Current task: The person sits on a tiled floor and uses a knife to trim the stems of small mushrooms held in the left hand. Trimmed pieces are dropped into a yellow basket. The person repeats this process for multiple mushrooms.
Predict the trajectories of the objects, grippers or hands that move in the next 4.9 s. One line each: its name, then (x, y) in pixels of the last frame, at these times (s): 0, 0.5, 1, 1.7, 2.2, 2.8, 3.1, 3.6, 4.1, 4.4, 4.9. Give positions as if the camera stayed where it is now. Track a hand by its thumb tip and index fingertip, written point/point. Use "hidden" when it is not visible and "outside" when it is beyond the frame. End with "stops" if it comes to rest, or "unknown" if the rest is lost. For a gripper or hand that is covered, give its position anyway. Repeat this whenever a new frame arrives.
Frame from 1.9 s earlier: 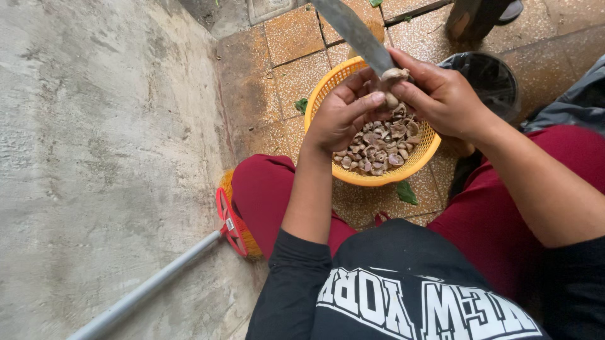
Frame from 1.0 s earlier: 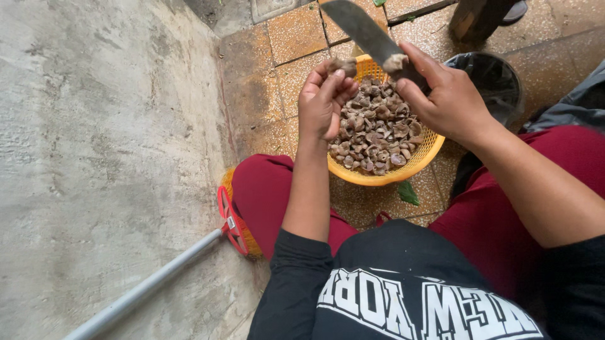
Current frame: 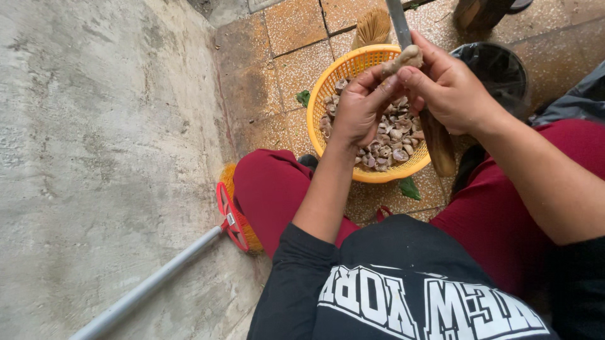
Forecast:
large knife with wooden handle: (412, 61) (398, 49) (394, 66) (395, 73) (389, 69) (403, 47) (418, 44) (421, 51) (423, 53) (424, 52) (424, 58)
small brown mushroom: (403, 61) (401, 58) (390, 67) (388, 73) (393, 83) hidden hidden hidden hidden hidden hidden
left hand: (391, 81)/(399, 67) (385, 77)/(390, 64) (374, 83)/(377, 74) (370, 79)/(370, 73) (378, 84)/(381, 77) (371, 144)/(368, 143) (379, 167)/(374, 165) (378, 168)/(364, 158) (394, 172)/(370, 162) (378, 170)/(383, 159) (376, 106)/(380, 105)
right hand: (405, 74)/(409, 29) (395, 76)/(402, 29) (384, 88)/(391, 42) (386, 92)/(395, 57) (386, 97)/(385, 44) (388, 86)/(409, 23) (405, 79)/(428, 16) (409, 79)/(425, 24) (412, 83)/(426, 26) (415, 81)/(427, 24) (414, 85)/(424, 28)

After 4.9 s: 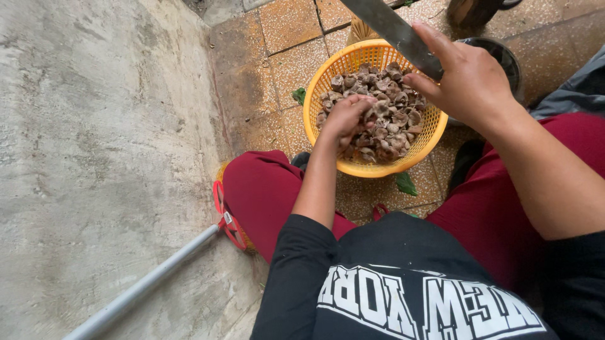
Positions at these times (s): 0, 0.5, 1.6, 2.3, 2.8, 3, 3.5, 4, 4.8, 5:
large knife with wooden handle: (418, 52) (409, 61) (383, 69) (390, 65) (395, 71) (394, 71) (387, 65) (384, 69) (407, 44) (418, 43)
small brown mushroom: (371, 110) (376, 94) (387, 79) (374, 63) (389, 71) (389, 70) (389, 66) (385, 69) hidden hidden
left hand: (372, 103)/(376, 101) (364, 87)/(371, 70) (370, 89)/(372, 67) (361, 80)/(362, 64) (374, 88)/(375, 77) (374, 87)/(374, 77) (374, 83)/(373, 75) (367, 82)/(365, 69) (351, 123)/(343, 131) (345, 125)/(352, 125)
right hand: (408, 80)/(417, 21) (404, 87)/(406, 28) (385, 85)/(378, 43) (385, 75)/(375, 54) (389, 80)/(385, 47) (389, 81)/(378, 57) (382, 76)/(378, 45) (380, 84)/(381, 66) (389, 69)/(414, 10) (399, 71)/(427, 10)

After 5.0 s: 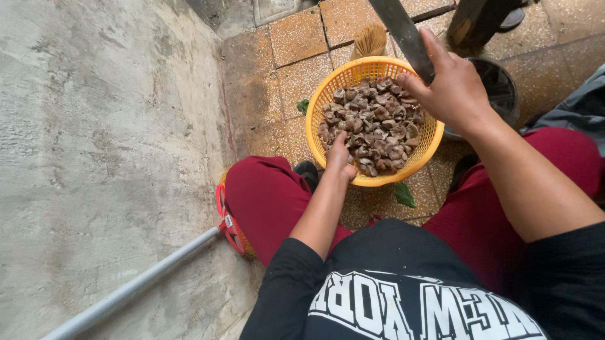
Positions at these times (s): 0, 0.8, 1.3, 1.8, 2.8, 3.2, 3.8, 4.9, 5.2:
large knife with wooden handle: (416, 55) (447, 89) (446, 101) (441, 140) (454, 113) (463, 96) (560, 286) (553, 268) (551, 263)
small brown mushroom: hidden hidden hidden hidden hidden hidden (350, 102) (368, 87) (361, 82)
left hand: (347, 132)/(354, 133) (338, 127)/(352, 132) (349, 133)/(336, 129) (300, 123)/(305, 130) (303, 128)/(314, 141) (309, 114)/(295, 110) (354, 106)/(345, 93) (367, 95)/(370, 82) (359, 90)/(358, 70)
right hand: (398, 80)/(424, 25) (428, 110)/(460, 75) (428, 115)/(445, 110) (448, 102)/(445, 117) (440, 99)/(447, 117) (439, 94)/(469, 95) (434, 139)/(427, 113) (445, 137)/(439, 74) (462, 107)/(457, 40)

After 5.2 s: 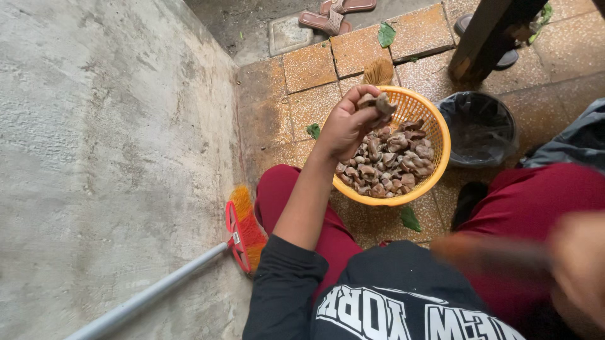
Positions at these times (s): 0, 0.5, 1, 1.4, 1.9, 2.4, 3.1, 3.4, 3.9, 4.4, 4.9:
large knife with wooden handle: (558, 263) (417, 90) (406, 92) (408, 101) (415, 95) (410, 90) (382, 101) (388, 112) (414, 101) (429, 82) (425, 90)
small brown mushroom: (379, 104) (389, 115) (400, 113) (400, 107) (385, 106) (402, 125) (394, 114) (395, 108) hidden hidden hidden
small brown mushroom: hidden hidden hidden hidden hidden hidden hidden hidden hidden (384, 128) (398, 108)
left hand: (376, 111)/(376, 94) (388, 118)/(386, 99) (393, 124)/(392, 103) (394, 116)/(392, 98) (381, 104)/(386, 90) (393, 123)/(403, 112) (380, 112)/(386, 107) (347, 94)/(350, 85) (372, 129)/(372, 128) (380, 138)/(378, 135) (389, 117)/(393, 97)
right hand: (478, 124)/(471, 71) (395, 143)/(425, 71) (406, 121)/(419, 74) (409, 115)/(410, 88) (395, 134)/(425, 71) (404, 134)/(425, 68) (390, 125)/(389, 87) (386, 121)/(383, 93) (412, 94)/(404, 71) (430, 96)/(434, 57) (401, 132)/(427, 52)

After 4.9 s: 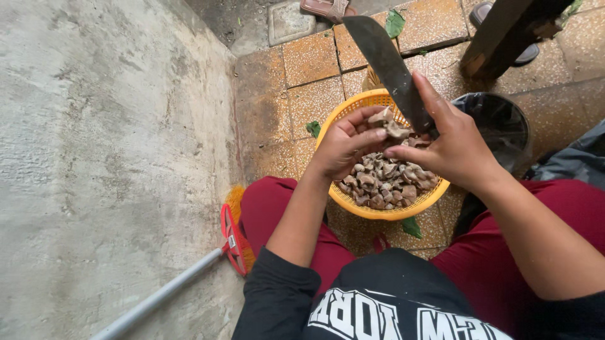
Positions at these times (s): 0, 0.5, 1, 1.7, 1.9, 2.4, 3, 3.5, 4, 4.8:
large knife with wooden handle: (416, 111) (393, 106) (385, 122) (400, 105) (400, 106) (376, 118) (378, 152) (410, 123) (455, 99) (468, 107)
small brown mushroom: (389, 124) (386, 119) (343, 101) (392, 135) (392, 133) (389, 128) (346, 115) hidden hidden hidden
left hand: (378, 134)/(384, 111) (381, 130)/(382, 107) (352, 106)/(345, 91) (381, 137)/(390, 122) (379, 133)/(387, 120) (375, 127)/(382, 117) (334, 113)/(340, 106) (342, 126)/(343, 116) (372, 142)/(383, 129) (388, 166)/(398, 150)
right hand: (389, 155)/(419, 69) (398, 130)/(403, 85) (395, 129)/(387, 104) (385, 156)/(412, 79) (385, 150)/(410, 82) (381, 146)/(384, 101) (375, 150)/(380, 114) (413, 121)/(402, 89) (464, 103)/(448, 56) (473, 103)/(459, 52)

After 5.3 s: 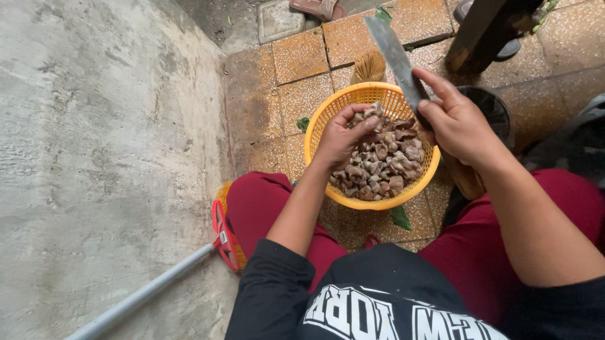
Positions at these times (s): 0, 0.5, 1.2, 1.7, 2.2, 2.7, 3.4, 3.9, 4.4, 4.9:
large knife with wooden handle: (419, 102) (390, 111) (382, 112) (376, 122) (381, 118) (375, 126) (377, 110) (378, 104) (389, 93) (404, 88)
small brown mushroom: (370, 117) (371, 126) (381, 130) (379, 129) (343, 106) (365, 111) (381, 110) (386, 106) (393, 103) hidden
left hand: (372, 120)/(372, 109) (378, 134)/(371, 118) (367, 137)/(373, 115) (365, 142)/(371, 119) (346, 113)/(342, 103) (353, 120)/(358, 112) (364, 119)/(375, 115) (366, 114)/(367, 101) (357, 113)/(352, 103) (343, 143)/(342, 142)
right hand: (421, 105)/(416, 69) (387, 122)/(386, 88) (383, 151)/(380, 78) (377, 140)/(371, 92) (381, 124)/(377, 92) (381, 113)/(368, 98) (378, 122)/(376, 84) (380, 116)/(376, 86) (382, 118)/(392, 76) (387, 114)/(408, 63)

